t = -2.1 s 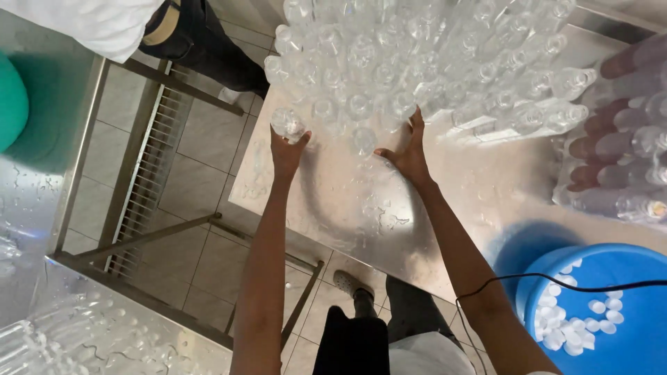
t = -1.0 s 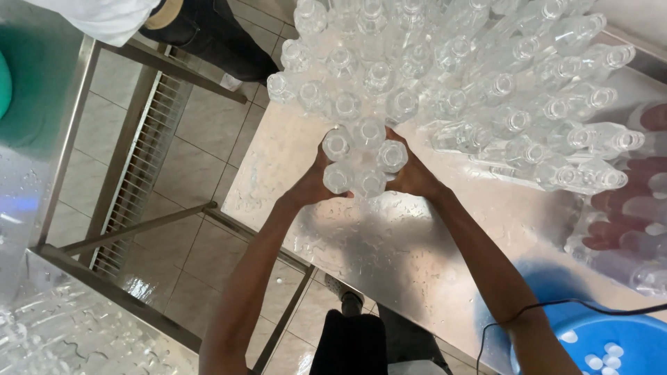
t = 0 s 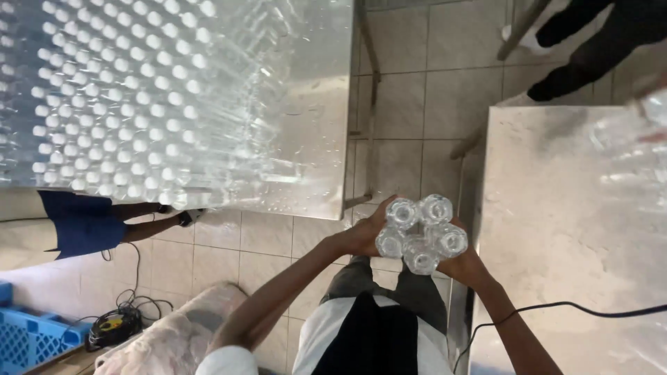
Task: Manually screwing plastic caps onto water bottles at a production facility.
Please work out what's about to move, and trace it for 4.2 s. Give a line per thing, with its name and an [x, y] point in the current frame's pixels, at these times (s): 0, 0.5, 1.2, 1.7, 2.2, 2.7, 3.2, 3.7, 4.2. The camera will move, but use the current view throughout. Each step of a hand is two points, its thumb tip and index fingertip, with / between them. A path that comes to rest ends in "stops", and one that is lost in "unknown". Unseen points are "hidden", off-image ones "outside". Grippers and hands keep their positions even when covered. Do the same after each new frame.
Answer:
bunch of five clear bottles: [421, 233] [299, 198] [298, 181] [291, 147] [287, 142] stops
left hand: [395, 259]/[408, 203] [298, 236]/[280, 176] [294, 212]/[258, 170] [288, 185]/[255, 142] [289, 173]/[250, 136] [361, 246]/[353, 206] [570, 247]/[572, 186] [603, 255]/[621, 219] [651, 331]/outside
right hand: [420, 278]/[420, 223] [302, 219]/[292, 177] [306, 199]/[304, 158] [306, 177]/[311, 138] [302, 168]/[321, 120] [501, 304]/[508, 298] outside outside [639, 359]/outside

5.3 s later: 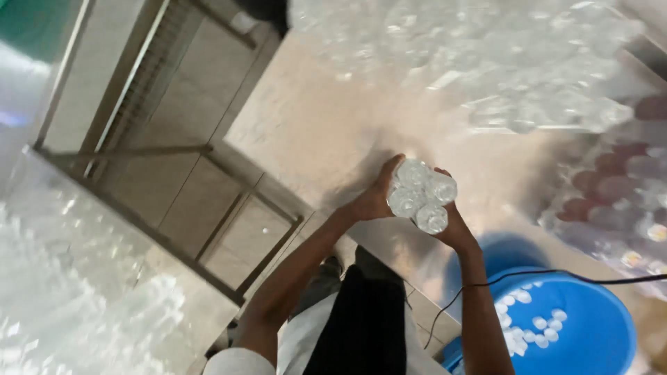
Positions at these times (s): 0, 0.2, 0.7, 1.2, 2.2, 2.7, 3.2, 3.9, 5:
bunch of four clear bottles: [421, 194] [355, 233] [205, 323] [175, 335] [154, 335] stops
handful of white bottle caps: hidden hidden hidden hidden hidden hidden [467, 280] [501, 356] [294, 329]
left hand: [411, 222]/[402, 154] [351, 260]/[322, 209] [209, 347]/[163, 339] [190, 351]/[149, 348] [193, 347]/[164, 369] [367, 335]/[366, 313] [453, 333]/[440, 294] [509, 329]/[523, 330] [288, 321]/[294, 307]
right hand: [372, 216]/[396, 161] [313, 257]/[306, 196] [220, 339]/[176, 301] [185, 358]/[147, 319] [241, 322]/[229, 297] [510, 334]/[531, 323] [455, 273]/[476, 265] [493, 357]/[497, 352] [375, 330]/[370, 315]

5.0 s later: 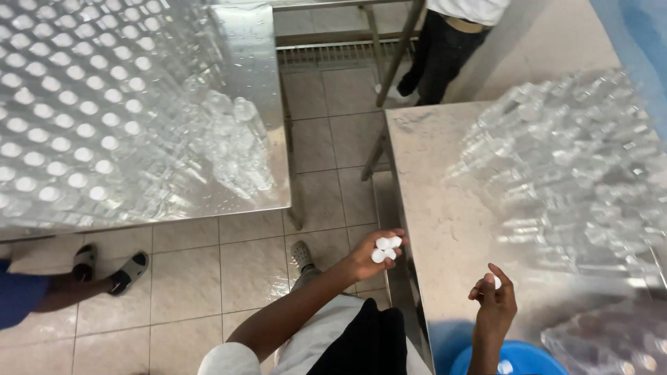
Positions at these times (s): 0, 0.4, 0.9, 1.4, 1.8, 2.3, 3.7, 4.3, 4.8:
handful of white bottle caps: [386, 249] [261, 213] [188, 205] [199, 145] [221, 132] [209, 146] [180, 184] [159, 155] [169, 173]
white bottle cap: [495, 282] [317, 157] [240, 103] [241, 112] [231, 94] stops
white bottle cap: hidden hidden hidden hidden hidden [204, 124] [190, 87] [170, 75] [170, 75]
white bottle cap: hidden hidden hidden hidden hidden hidden hidden [155, 112] [191, 88]
left hand: [394, 237]/[401, 234] [259, 194]/[271, 188] [177, 191]/[184, 187] [183, 134]/[194, 129] [205, 119]/[219, 113] [199, 126]/[214, 124] [160, 165]/[174, 159] [155, 139]/[161, 141] [154, 152]/[167, 157]
right hand: [488, 277]/[486, 267] [312, 147]/[310, 146] [223, 90]/[230, 96] [227, 96]/[232, 106] [226, 89]/[218, 77] [206, 121]/[199, 115] [183, 82]/[186, 86] [148, 111]/[151, 111] [190, 91]/[184, 87]

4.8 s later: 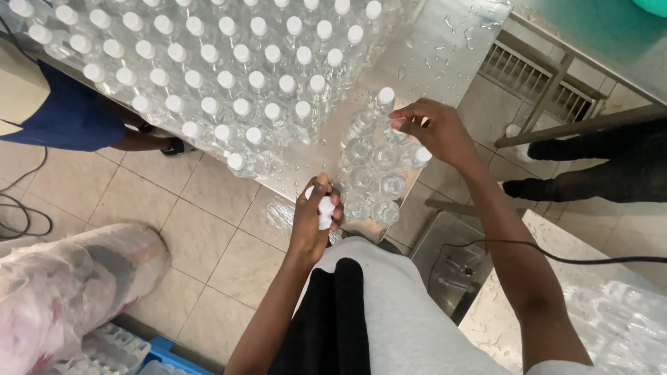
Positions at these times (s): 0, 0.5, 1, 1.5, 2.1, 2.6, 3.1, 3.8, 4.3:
handful of white bottle caps: [324, 209] [297, 218] [334, 149] [345, 116] [339, 124] [338, 167] [335, 156] [341, 142] [337, 145]
white bottle cap: hidden hidden [343, 133] [365, 106] stops
white bottle cap: hidden hidden hidden hidden hidden [369, 141] [389, 150] stops
white bottle cap: hidden hidden hidden hidden hidden hidden [342, 149] [361, 143] [360, 142]
left hand: [323, 177]/[331, 190] [293, 188]/[296, 196] [343, 128]/[349, 128] [375, 106]/[366, 101] [351, 96]/[349, 100] [347, 140]/[353, 135] [348, 148]/[343, 135] [370, 140]/[362, 129] [354, 135]/[353, 132]
right hand: [394, 124]/[391, 113] [401, 119]/[396, 118] [399, 116]/[394, 115] [395, 115]/[390, 111] [399, 116]/[403, 102] [366, 150]/[365, 132] [388, 147]/[381, 142] stops

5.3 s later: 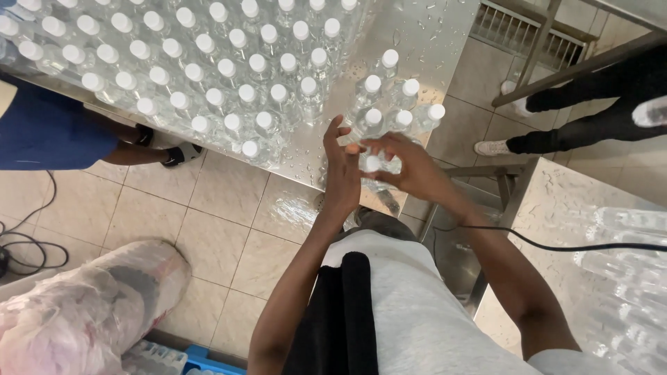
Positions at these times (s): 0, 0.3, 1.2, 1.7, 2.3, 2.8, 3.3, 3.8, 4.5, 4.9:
few white bottle caps: hidden hidden hidden hidden outside outside [462, 347] [380, 265] [356, 207] [363, 198]
white bottle cap: [372, 162] [384, 145] [379, 159] stops
white bottle cap: hidden hidden hidden hidden hidden hidden hidden [410, 264] [414, 167] [411, 155]
white bottle cap: hidden hidden hidden hidden hidden hidden hidden hidden [360, 206] [375, 191]
left hand: [350, 144]/[338, 119] [302, 155]/[307, 140] [366, 227]/[365, 232] outside outside outside [476, 326]/[467, 319] [389, 246]/[400, 246] [364, 202]/[364, 191] [386, 191]/[379, 179]
right hand: [367, 177]/[363, 148] [377, 160]/[382, 140] [420, 190]/[418, 172] outside outside outside [462, 364]/[466, 338] [404, 266]/[401, 247] [403, 169]/[406, 155] [408, 158]/[399, 154]

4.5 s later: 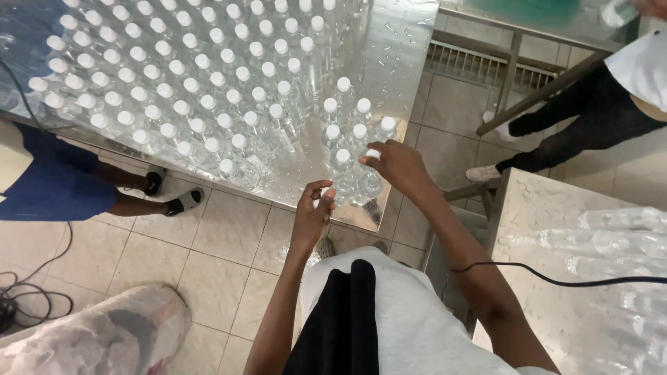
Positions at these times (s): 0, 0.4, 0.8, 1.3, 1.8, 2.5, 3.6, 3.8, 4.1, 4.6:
white bottle cap: [344, 84] [344, 84] [344, 84] [344, 84] [344, 84] [344, 84] [346, 71] [363, 47] [325, 33] [279, 106]
white bottle cap: [327, 193] [341, 179] [341, 176] [343, 178] stops
white bottle cap: hidden hidden hidden hidden [349, 218] [374, 178] stops
clear water bottle: [344, 97] [344, 97] [344, 97] [344, 97] [344, 97] [344, 97] [347, 84] [360, 57] [337, 108] [298, 159]
left hand: [330, 189]/[332, 182] [350, 178]/[345, 171] [345, 171]/[346, 170] [346, 172]/[347, 174] [338, 202]/[339, 188] [311, 189]/[305, 173] [313, 169]/[306, 161] [338, 136]/[311, 112] [353, 130]/[338, 94] [296, 150]/[307, 147]
right hand: [363, 157]/[367, 148] [368, 149]/[362, 149] [367, 150]/[359, 147] [382, 148]/[377, 142] [347, 226]/[343, 210] [376, 176]/[372, 172] [345, 81]/[342, 71] [358, 58]/[355, 41] [325, 46]/[315, 37] [330, 99]/[322, 95]

